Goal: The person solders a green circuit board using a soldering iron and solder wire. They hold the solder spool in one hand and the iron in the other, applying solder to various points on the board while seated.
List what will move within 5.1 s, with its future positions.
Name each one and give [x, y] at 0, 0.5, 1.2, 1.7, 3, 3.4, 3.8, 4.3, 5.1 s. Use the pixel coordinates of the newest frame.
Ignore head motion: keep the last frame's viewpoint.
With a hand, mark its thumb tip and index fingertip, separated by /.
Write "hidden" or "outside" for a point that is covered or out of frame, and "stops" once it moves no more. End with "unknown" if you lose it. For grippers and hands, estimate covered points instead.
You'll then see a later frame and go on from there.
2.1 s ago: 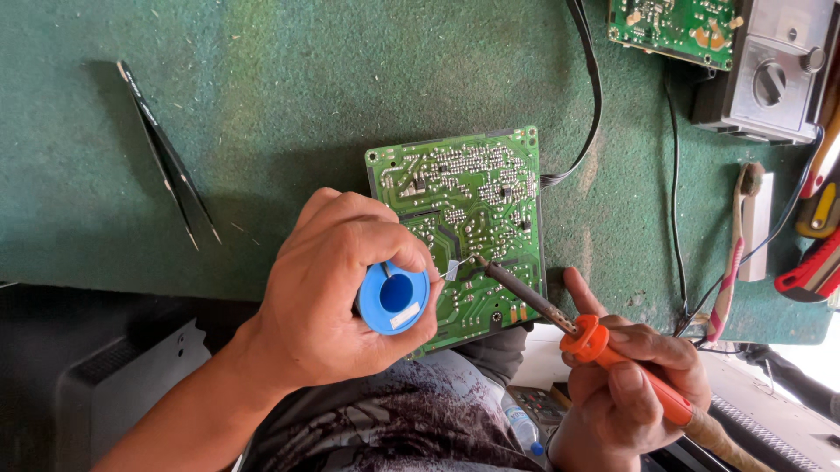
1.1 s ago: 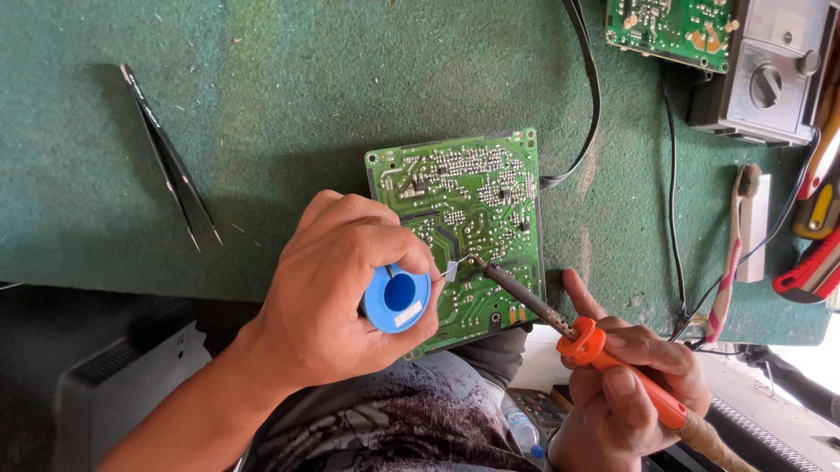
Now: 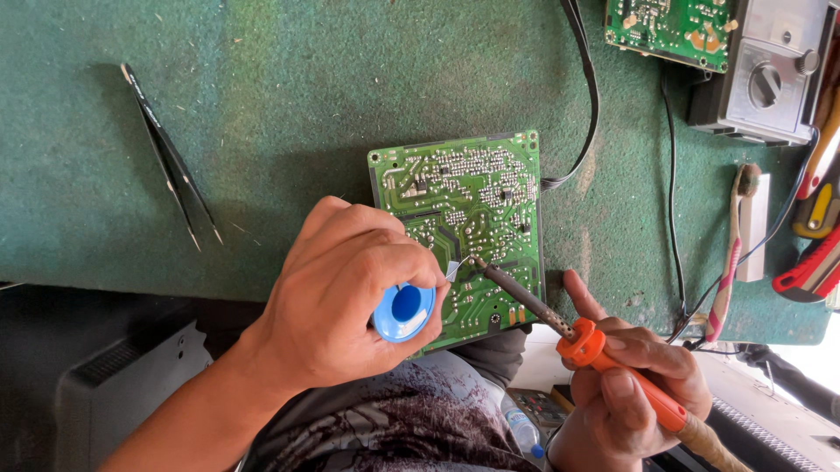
orange-handled soldering iron: [583, 344] [582, 343] [673, 418] [646, 407] [586, 359] [577, 353] [575, 353] [574, 354] [586, 355]
blue spool of solder wire: [404, 308] [402, 308] [366, 292] [348, 264] [323, 261] stops
left hand: [444, 275]/[428, 272] [445, 273]/[424, 273] [426, 271]/[378, 264] [414, 250]/[354, 240] [399, 256]/[339, 233] stops
right hand: [620, 379]/[609, 348] [619, 378]/[609, 348] [710, 459]/[697, 432] [679, 460]/[681, 432] [614, 390]/[623, 383] [608, 383]/[613, 377] [607, 384]/[610, 377] [605, 384]/[606, 376] [611, 383]/[617, 378]

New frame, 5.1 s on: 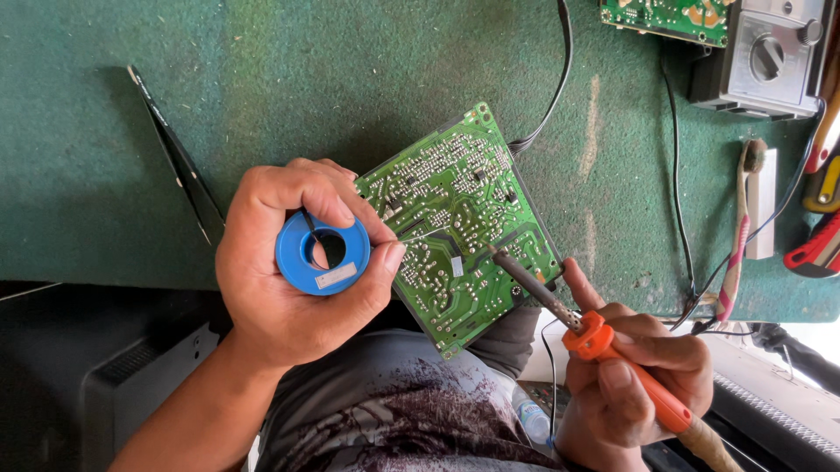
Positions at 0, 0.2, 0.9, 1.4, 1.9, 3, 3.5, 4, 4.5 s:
green circuit board: [455, 226] [455, 226] [463, 244] [483, 254] [483, 254] [488, 234] [490, 228] [487, 221] [487, 221]
orange-handled soldering iron: [591, 337] [601, 351] [635, 318] [645, 433] [593, 421] [696, 285] [641, 396] [638, 367] [633, 419]
blue spool of solder wire: [323, 250] [318, 250] [294, 389] [256, 352] [451, 440] [287, 300] [314, 217] [301, 247] [296, 271]
left hand: [401, 243]/[338, 224] [396, 241]/[333, 222] [361, 354]/[305, 358] [356, 329]/[288, 318] [504, 471]/[479, 410] [354, 296]/[317, 263] [374, 214]/[336, 182] [365, 232]/[309, 203] [364, 268]/[308, 236]
right hand: [616, 363]/[622, 357] [632, 387]/[636, 379] [668, 347]/[665, 345] outside/[676, 456] [560, 467]/[568, 456] [682, 346]/[686, 322] outside/[650, 451] [637, 441]/[636, 423] outside/[631, 468]

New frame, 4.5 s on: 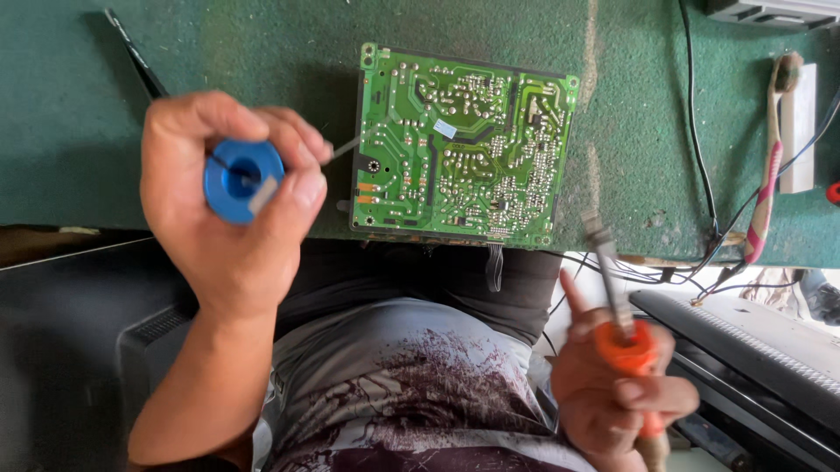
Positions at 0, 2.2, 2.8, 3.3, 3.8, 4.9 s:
orange-handled soldering iron: [626, 347] [694, 269] [632, 264] [621, 324] [655, 270] [646, 278]
blue spool of solder wire: [244, 178] [296, 189] [282, 183] [280, 178] [277, 183] [292, 113]
left hand: [316, 179]/[254, 144] [359, 184]/[323, 151] [359, 186]/[314, 151] [352, 183]/[297, 136] [349, 184]/[295, 144] [367, 122]/[323, 80]
right hand: [622, 412]/[624, 396] [681, 248]/[714, 302] [669, 288]/[662, 270] [666, 344]/[657, 325] [688, 296]/[687, 282] [693, 308]/[675, 286]

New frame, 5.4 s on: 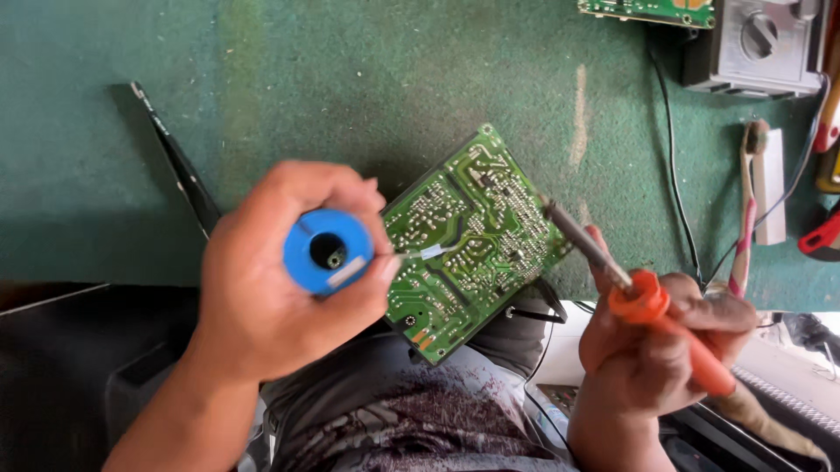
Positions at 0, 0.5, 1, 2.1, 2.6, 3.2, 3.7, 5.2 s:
orange-handled soldering iron: [640, 300] [601, 319] [579, 322] [574, 319] [573, 318] [575, 318] [574, 318] [626, 401]
blue spool of solder wire: [328, 252] [369, 248] [378, 266] [388, 268] [385, 267] [389, 267] [373, 263] [250, 215]
left hand: [393, 255]/[368, 206] [419, 235]/[408, 201] [415, 240]/[421, 231] [426, 237]/[428, 231] [428, 235]/[426, 227] [431, 237]/[429, 228] [425, 236]/[411, 220] [322, 187]/[247, 166]
right hand: [671, 336]/[682, 318] [623, 346]/[636, 335] [597, 353]/[601, 336] [584, 344]/[596, 335] [585, 342]/[596, 333] [588, 346]/[598, 334] [587, 344]/[596, 332] [694, 451]/[681, 426]

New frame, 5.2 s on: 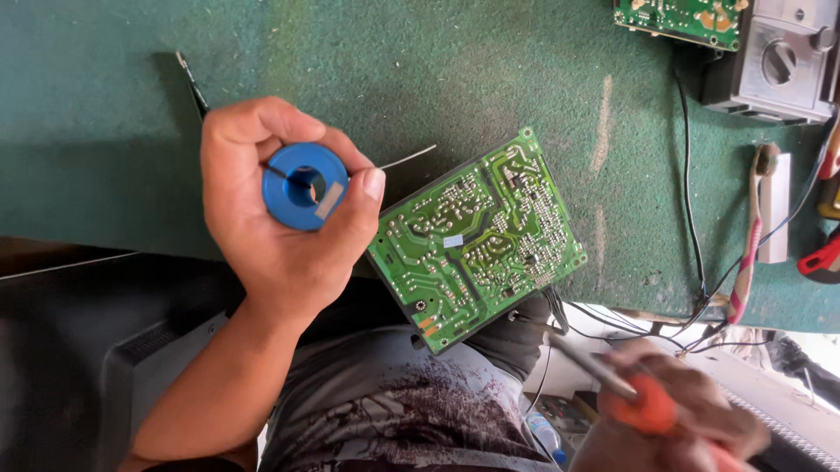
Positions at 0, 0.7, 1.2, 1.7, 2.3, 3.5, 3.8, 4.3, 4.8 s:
orange-handled soldering iron: [640, 403] [614, 358] [625, 368] [666, 327] [593, 303] [577, 299] [576, 298] [575, 299] [592, 299]
blue spool of solder wire: [306, 186] [418, 412] [450, 379] [310, 205] [331, 221] [343, 227] stops
left hand: [376, 166]/[309, 137] [476, 416]/[458, 384] [508, 423]/[478, 335] [386, 213]/[346, 158] [404, 229]/[358, 191] [407, 233]/[371, 195] [410, 233]/[372, 194] [408, 230]/[371, 197] [409, 222]/[365, 192]
right hand: [708, 452]/[694, 429] [600, 412]/[626, 418] [568, 398]/[629, 419] [696, 389]/[735, 354] [629, 339]/[627, 316] [611, 332]/[610, 307] [611, 333]/[608, 305] [610, 333]/[608, 307] [625, 333]/[620, 307]

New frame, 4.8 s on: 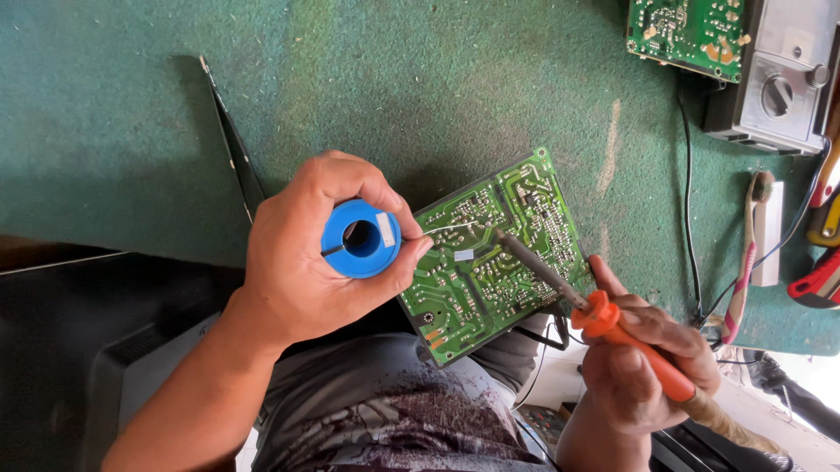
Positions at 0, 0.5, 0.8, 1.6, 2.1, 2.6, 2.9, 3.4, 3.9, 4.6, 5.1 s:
orange-handled soldering iron: [597, 316] [593, 312] [589, 310] [588, 310] [589, 309] [589, 310] [589, 310] [613, 320] [581, 424] [698, 305] [695, 290]
blue spool of solder wire: [361, 239] [378, 244] [384, 245] [388, 246] [389, 245] [377, 241] [378, 243] [373, 240] [340, 220] [327, 219] [323, 209]
left hand: [426, 236]/[388, 205] [436, 237]/[410, 217] [440, 237]/[416, 219] [443, 236]/[421, 222] [443, 236]/[423, 223] [438, 232]/[410, 214] [438, 235]/[410, 217] [434, 231]/[405, 213] [411, 217]/[355, 189] [405, 211]/[342, 189] [405, 203]/[339, 176]
right hand: [628, 350]/[624, 325] [624, 340]/[626, 325] [625, 346]/[623, 321] [624, 349]/[622, 321] [624, 347]/[622, 321] [624, 348]/[623, 320] [625, 347]/[622, 322] [649, 361]/[642, 334] [622, 466]/[612, 437] [706, 364]/[727, 341] [747, 337]/[735, 308]

